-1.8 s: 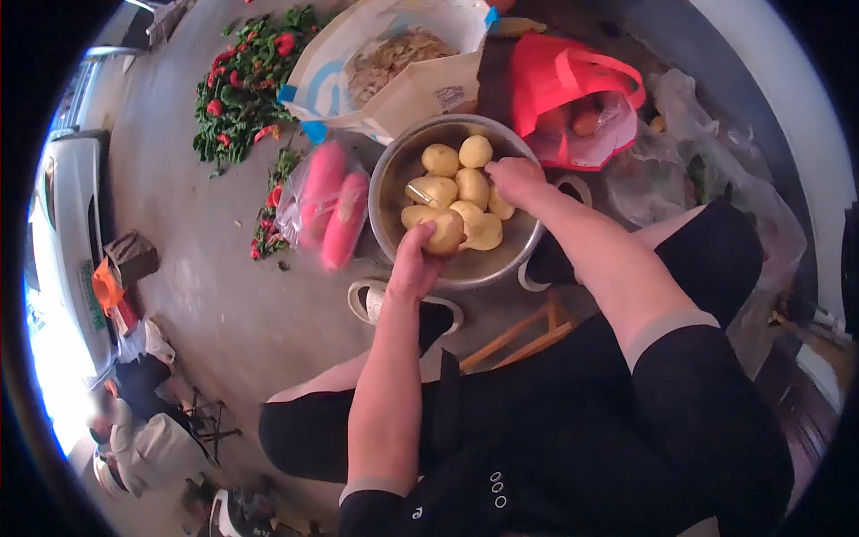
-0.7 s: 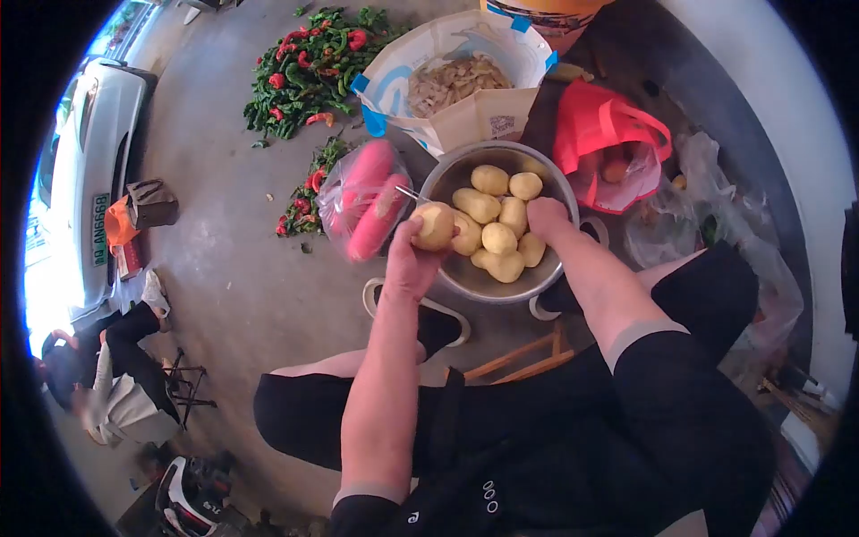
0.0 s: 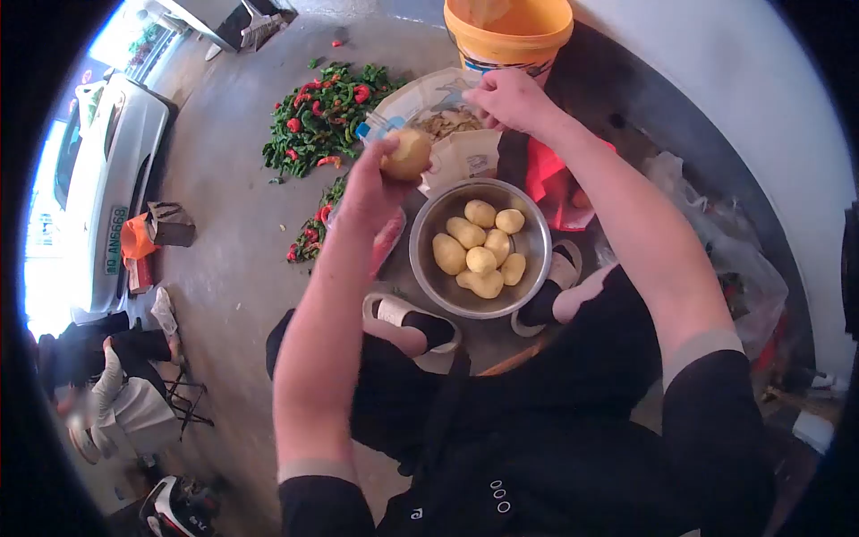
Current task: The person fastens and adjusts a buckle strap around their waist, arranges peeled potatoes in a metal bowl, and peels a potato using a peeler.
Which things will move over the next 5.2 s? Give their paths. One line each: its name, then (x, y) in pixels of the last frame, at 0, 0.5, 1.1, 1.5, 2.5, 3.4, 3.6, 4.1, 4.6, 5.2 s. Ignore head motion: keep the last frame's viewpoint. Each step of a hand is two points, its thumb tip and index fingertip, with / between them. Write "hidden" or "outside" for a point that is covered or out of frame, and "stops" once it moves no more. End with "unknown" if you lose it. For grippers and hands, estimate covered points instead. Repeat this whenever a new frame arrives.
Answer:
potato: (407, 154) (439, 108) (390, 110) (404, 113) (407, 111) (403, 112) (420, 109) (419, 116) (411, 112) (411, 110)
metal peeler: (381, 124) (420, 87) (472, 59) (424, 92) (424, 97) (421, 100) (446, 115) (456, 99) (442, 97) (427, 100)
left hand: (392, 140)/(413, 138) (424, 93)/(449, 96) (372, 100)/(393, 98) (381, 101)/(408, 102) (398, 102)/(413, 107) (394, 101)/(405, 103) (414, 106)/(422, 103) (435, 121)/(421, 109) (417, 114)/(414, 106) (411, 105)/(415, 101)
right hand: (468, 98)/(474, 102) (469, 103)/(463, 112) (496, 82)/(486, 69) (462, 113)/(445, 101) (438, 104)/(439, 109) (432, 114)/(440, 118) (450, 115)/(456, 121) (458, 107)/(465, 114) (451, 108)/(456, 116) (438, 111)/(443, 121)

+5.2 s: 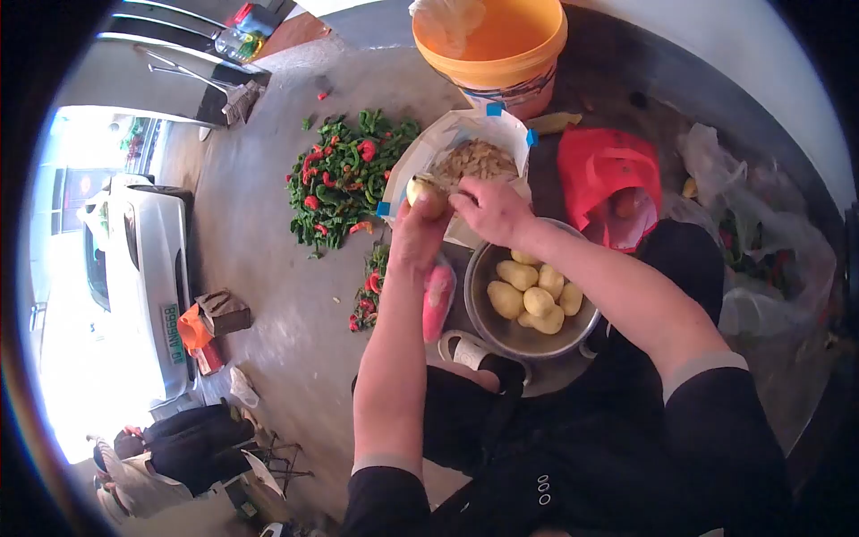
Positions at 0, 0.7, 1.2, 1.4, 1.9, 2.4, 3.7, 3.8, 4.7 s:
metal peeler: (439, 184) (472, 167) (443, 180) (452, 181) (445, 177) (464, 170) (437, 145) (438, 151) (423, 178)
left hand: (424, 193)/(426, 179) (423, 195)/(431, 182) (407, 188)/(422, 177) (413, 186)/(428, 178) (405, 188)/(422, 179) (409, 184)/(427, 176) (422, 186)/(440, 171) (421, 187)/(441, 174) (412, 188)/(419, 177)
right hand: (456, 196)/(464, 199) (481, 180)/(490, 183) (454, 192)/(464, 195) (459, 192)/(468, 192) (455, 193)/(467, 193) (472, 180)/(483, 183) (449, 164)/(451, 170) (447, 166)/(450, 170) (440, 185)/(448, 186)

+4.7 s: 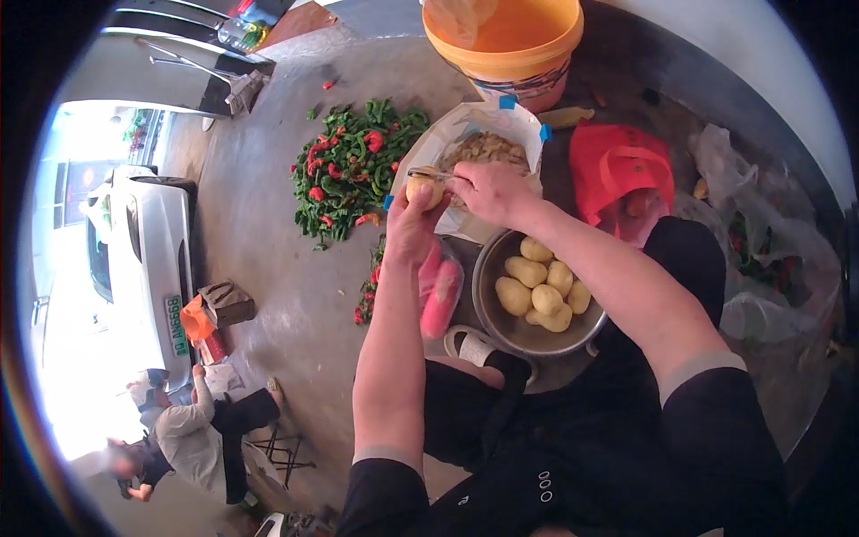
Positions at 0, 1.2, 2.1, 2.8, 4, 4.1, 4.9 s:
metal peeler: (435, 175) (438, 173) (447, 176) (447, 166) (438, 177) (458, 172) (439, 177)
left hand: (423, 184)/(430, 172) (418, 181)/(431, 167) (409, 179)/(421, 168) (437, 190)/(431, 169) (413, 186)/(425, 168) (414, 187)/(427, 170) (391, 181)/(412, 168)

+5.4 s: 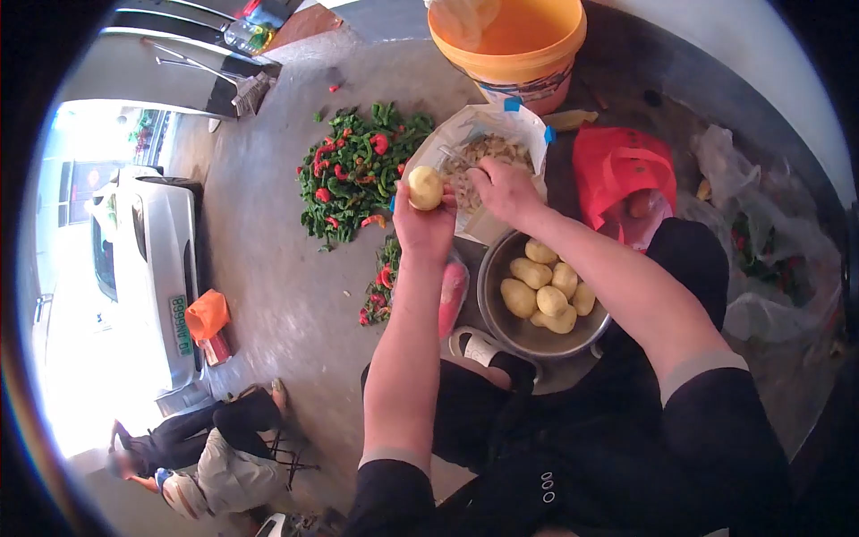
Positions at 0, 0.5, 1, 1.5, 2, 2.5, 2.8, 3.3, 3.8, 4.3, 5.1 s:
metal peeler: (462, 162) (459, 158) (459, 166) (464, 169) (469, 156) (467, 163) (444, 169) (462, 165) (446, 167) (443, 171) (440, 175)
left hand: (399, 182)/(427, 173) (399, 175)/(434, 167) (419, 178)/(433, 172) (410, 179)/(433, 165) (416, 178)/(431, 167) (404, 180)/(426, 167) (416, 179)/(431, 165) (439, 185)/(427, 171) (451, 190)/(424, 173) (413, 176)/(424, 164) (396, 179)/(407, 167)
right hand: (472, 171)/(480, 176) (470, 172)/(477, 175) (468, 177)/(478, 178) (475, 169)/(484, 173) (481, 167)/(488, 169) (472, 170)/(482, 178) (461, 184)/(471, 188) (474, 171)/(480, 175) (463, 180)/(475, 181) (460, 184)/(469, 186) (455, 191)/(466, 191)

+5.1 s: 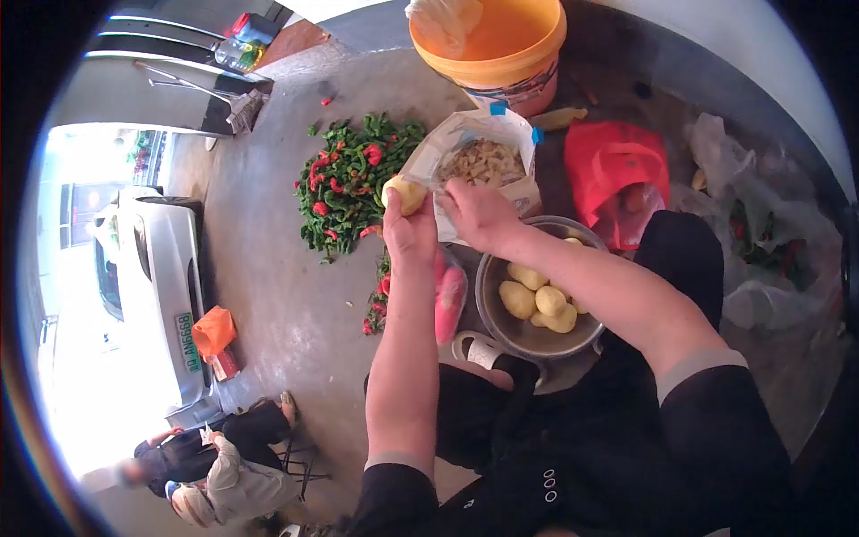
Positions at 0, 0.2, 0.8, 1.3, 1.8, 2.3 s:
potato: (404, 195) (408, 192) (408, 198) (404, 199) (407, 209) (531, 285)
metal peeler: (428, 184) (451, 175) (450, 170) (433, 177) (478, 163) hidden
left hand: (387, 190)/(397, 178) (384, 189)/(400, 178) (388, 190)/(407, 181) (378, 188)/(405, 181) (388, 193)/(405, 195) (548, 289)/(519, 277)
right hand: (443, 199)/(455, 199) (452, 186)/(465, 187) (453, 180)/(463, 184) (445, 187)/(455, 188) (510, 185)/(508, 169) (575, 251)/(574, 243)

